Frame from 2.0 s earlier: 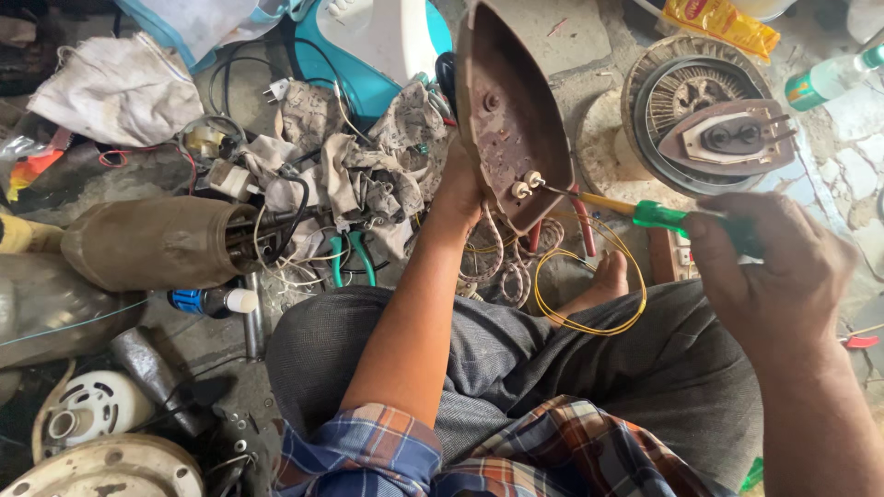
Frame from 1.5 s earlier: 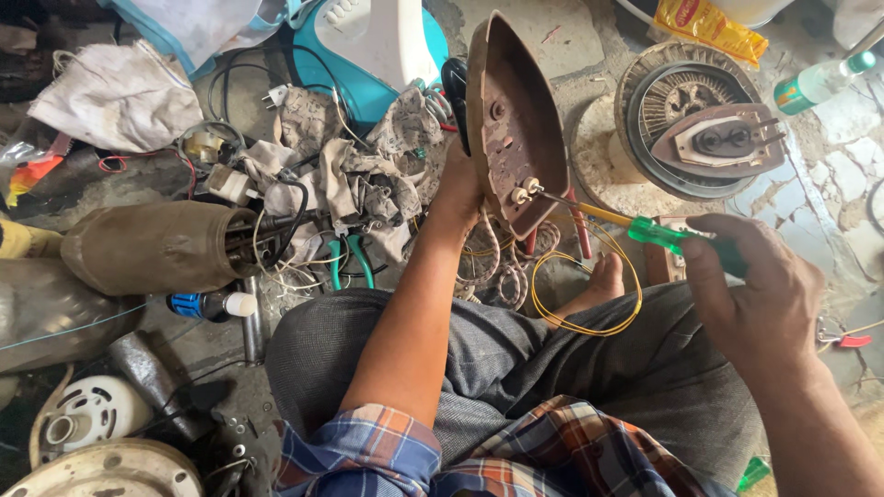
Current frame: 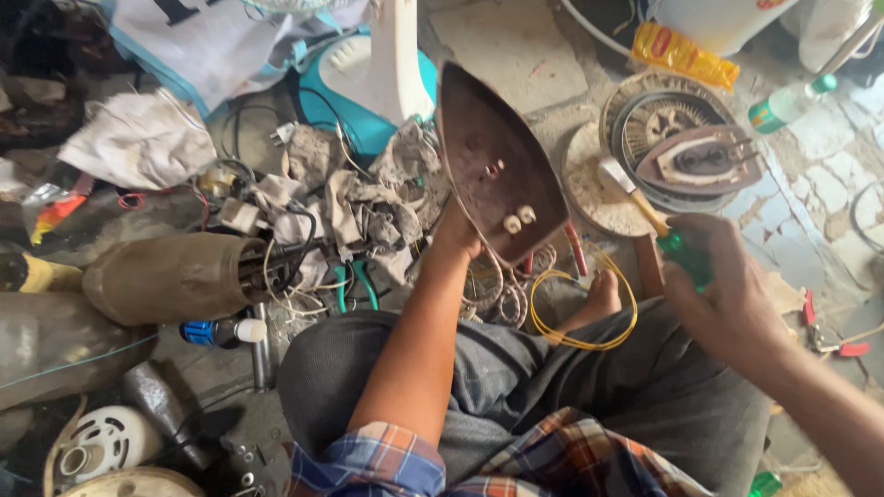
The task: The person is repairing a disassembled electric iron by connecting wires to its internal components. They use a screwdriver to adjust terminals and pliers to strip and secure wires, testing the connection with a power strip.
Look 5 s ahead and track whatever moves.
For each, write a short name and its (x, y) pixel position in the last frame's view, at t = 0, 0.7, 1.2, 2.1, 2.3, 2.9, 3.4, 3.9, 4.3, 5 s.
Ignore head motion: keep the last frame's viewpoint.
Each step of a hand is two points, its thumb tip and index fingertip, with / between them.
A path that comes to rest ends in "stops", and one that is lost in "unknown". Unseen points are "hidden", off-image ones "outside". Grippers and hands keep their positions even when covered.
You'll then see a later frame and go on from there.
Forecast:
brown iron cover with black handle: (500, 166) (475, 211) (478, 207) (487, 215) (493, 221) (492, 221) (492, 213) (445, 187) (434, 178) (446, 182)
green and yellow screwdriver: (666, 235) (574, 229) (566, 236) (577, 240) (563, 232) (552, 223) (561, 224) (570, 246) (557, 253) (554, 254)
left hand: (489, 171)/(509, 165) (460, 157)/(445, 156) (460, 164)/(455, 165) (466, 168)/(472, 151) (473, 174)/(480, 157) (466, 173)/(475, 159) (466, 169)/(475, 157) (405, 147)/(414, 144) (379, 135)/(405, 139) (398, 132)/(409, 126)
right hand: (664, 265)/(679, 216) (573, 247)/(577, 213) (579, 256)/(574, 228) (586, 245)/(578, 243) (590, 277)/(572, 227) (582, 263)/(558, 219) (574, 234)/(566, 219) (577, 266)/(563, 222) (567, 272)/(564, 243) (561, 272)/(559, 249)

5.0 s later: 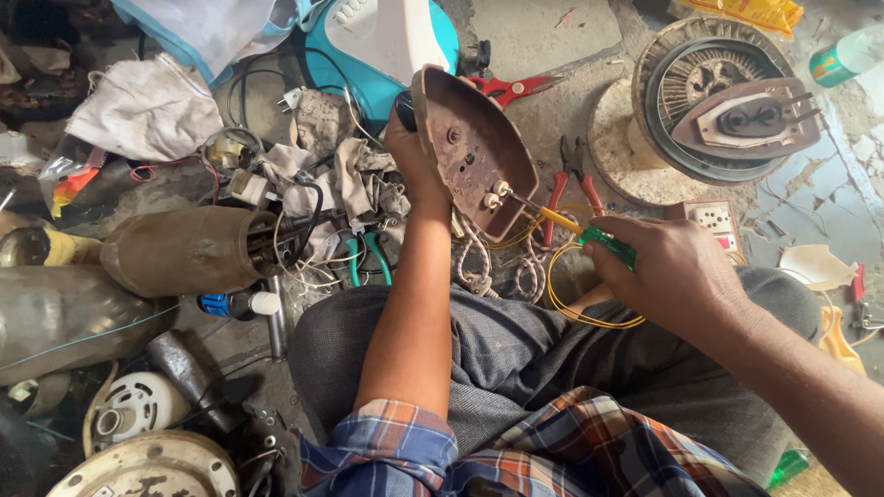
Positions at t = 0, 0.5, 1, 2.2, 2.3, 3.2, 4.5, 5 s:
brown iron cover with black handle: (470, 152) (474, 158) (480, 153) (443, 182) (442, 182) (467, 195) (464, 204) (473, 205)
green and yellow screwdriver: (587, 233) (587, 236) (558, 185) (579, 239) (578, 238) (582, 237) (590, 254) (590, 251)
left hand: (417, 99)/(428, 92) (422, 106)/(426, 101) (433, 139)/(448, 139) (412, 162)/(453, 128) (408, 163)/(454, 128) (450, 161)/(474, 132) (463, 158)/(477, 142) (473, 152)/(480, 142)
right hand: (594, 253)/(593, 227) (604, 253)/(609, 238) (537, 190)/(545, 184) (582, 260)/(576, 226) (582, 261)/(577, 227) (591, 249)/(579, 237) (600, 236)/(584, 243) (599, 241)/(573, 231)

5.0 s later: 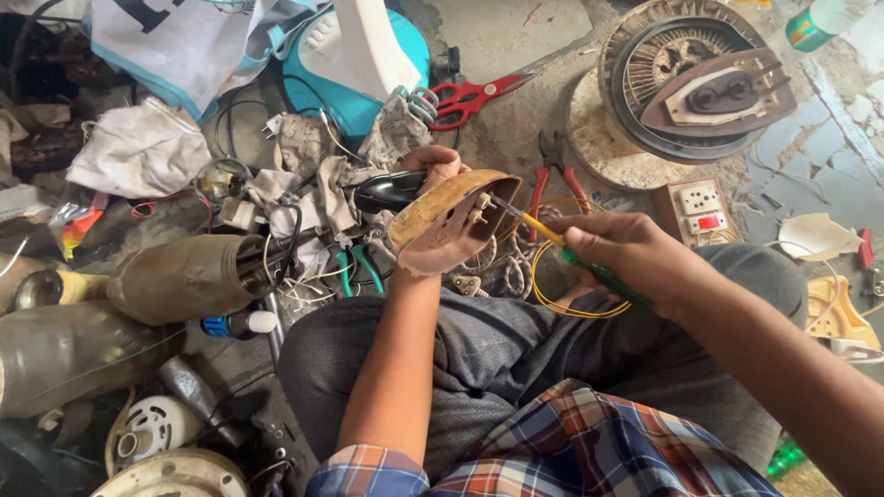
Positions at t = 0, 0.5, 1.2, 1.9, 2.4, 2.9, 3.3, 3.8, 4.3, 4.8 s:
brown iron cover with black handle: (445, 217) (433, 224) (400, 218) (307, 172) (319, 175) (324, 183) (322, 186) (329, 188) (329, 185) (328, 193)
green and yellow screwdriver: (566, 247) (533, 237) (521, 277) hidden hidden hidden hidden hidden hidden hidden
left hand: (437, 167)/(443, 156) (431, 187)/(433, 171) (469, 230)/(469, 197) (337, 141)/(332, 122) (336, 138)/(333, 121) (335, 139)/(333, 120) (332, 143)/(333, 123) (328, 141)/(330, 122) (326, 141)/(328, 120) (317, 147)/(323, 126)
right hand: (573, 237)/(549, 229) (537, 256)/(533, 226) (536, 290)/(539, 309) (515, 165)/(525, 161) (524, 165)/(528, 163) (520, 166)/(529, 162) (547, 141)/(540, 142) (517, 164)/(520, 157) (461, 160)/(462, 152) (459, 162)/(459, 146)

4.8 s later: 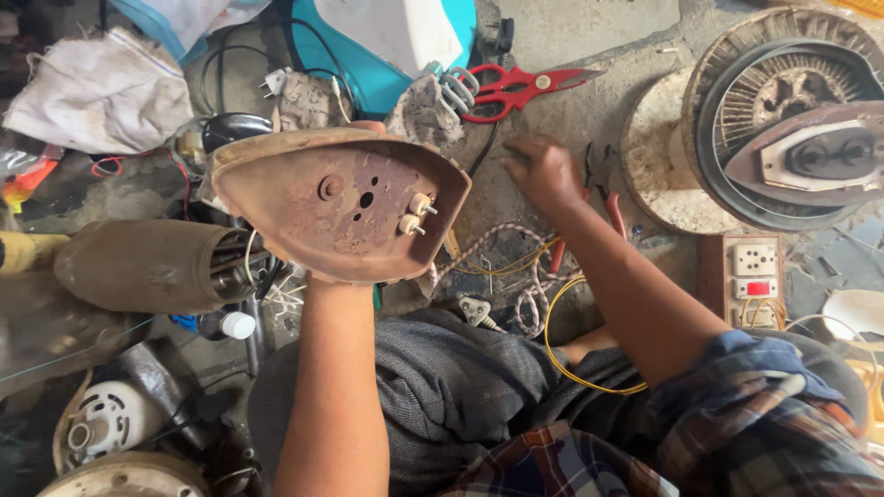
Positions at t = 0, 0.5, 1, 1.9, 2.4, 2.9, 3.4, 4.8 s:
brown iron cover with black handle: (341, 202) (328, 202) (338, 179) (305, 179) (339, 173) (325, 172) (320, 144) (401, 179)
spool stand topped with round fan grille: (767, 127) (767, 127) (767, 127) (767, 127) (735, 146) (591, 176) (597, 156) (603, 166)
iron soleplate with heating element: (818, 156) (818, 156) (818, 156) (818, 156) (785, 173) (633, 199) (630, 179) (634, 194)
left hand: (337, 145)/(349, 112) (329, 144)/(344, 109) (312, 143)/(331, 108) (290, 140)/(318, 100) (301, 140)/(334, 102) (286, 118)/(325, 79) (299, 118)/(342, 82) (373, 159)/(412, 141)
right hand: (503, 160)/(507, 142) (593, 149)/(583, 152) (598, 179)/(611, 185) (741, 223)/(676, 207) (758, 203)/(714, 209) (602, 232)/(584, 257) (550, 260)/(564, 256) (648, 283)/(670, 269)

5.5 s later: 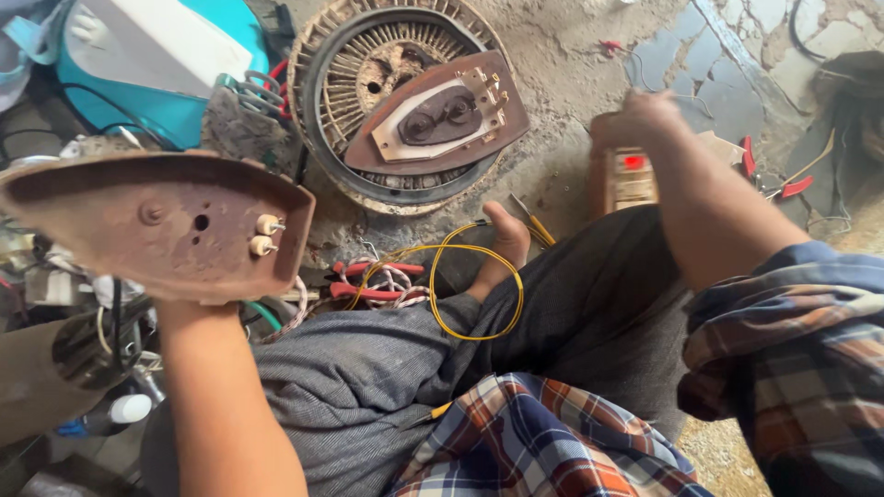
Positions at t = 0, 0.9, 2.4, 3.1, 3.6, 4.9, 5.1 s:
brown iron cover with black handle: (173, 224) (196, 208) (240, 213) (247, 235) stops
red-handled pliers: (366, 280) (366, 280) (366, 280) (366, 280) (366, 280) (348, 220) (339, 231)
brown power strip with red switch: (626, 162) (669, 180) stops
braided power cord with plug: (370, 287) (370, 287) (370, 287) (367, 294) (377, 291) (338, 306) (325, 312)
left hand: (143, 200)/(175, 170) (166, 183)/(183, 152) (215, 230)/(155, 232) (321, 293)/(315, 279) (319, 285)/(321, 274) (280, 327)/(267, 317) (273, 319)/(253, 313)
right hand: (594, 153)/(629, 111) (529, 105)/(545, 61) (536, 187)/(539, 171) (472, 413)/(473, 402) (484, 423)/(487, 403) (354, 244)/(367, 231) (355, 240)/(361, 218)

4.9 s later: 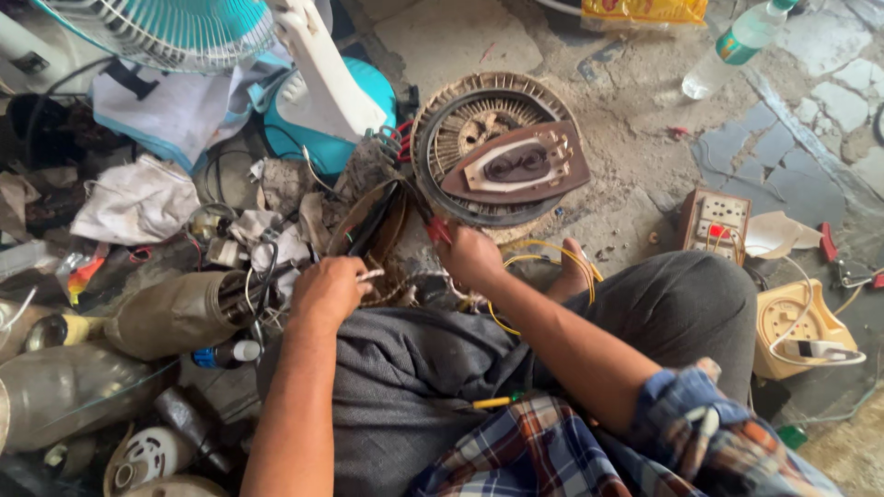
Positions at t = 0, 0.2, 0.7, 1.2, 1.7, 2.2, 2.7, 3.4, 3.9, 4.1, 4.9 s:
red-handled pliers: (437, 225) (428, 232) (435, 249) stops
brown power strip with red switch: (716, 228) (716, 228) (716, 228) (716, 228) (716, 228) (716, 228) (716, 228) (716, 228) (676, 166) (620, 143) (595, 175)
yellow test wire: (541, 283) (541, 283) (529, 294) (374, 284) (410, 418) (432, 425) (426, 412) (513, 323) (503, 303) (497, 295) (485, 277)
braided power cord with plug: (414, 287) (404, 290) (402, 273) (432, 269) stops
left hand: (371, 286)/(363, 277) (368, 278)/(354, 271) (301, 217)/(290, 227) (422, 303)/(410, 238) (292, 249)/(321, 263) (346, 240)/(342, 242) (367, 243)/(363, 243) (389, 223)/(377, 222) (399, 232)/(391, 228) (395, 232)/(387, 228) (399, 221)/(388, 220)
right hand: (438, 243)/(449, 238) (439, 240)/(447, 226) (522, 284)/(526, 272) (599, 299)/(579, 304) (684, 286)/(696, 265) (699, 347)/(697, 361) (788, 249)/(791, 233) (719, 208)/(740, 173) (654, 188)/(732, 128) (606, 170)/(650, 94) (566, 118)/(581, 119)

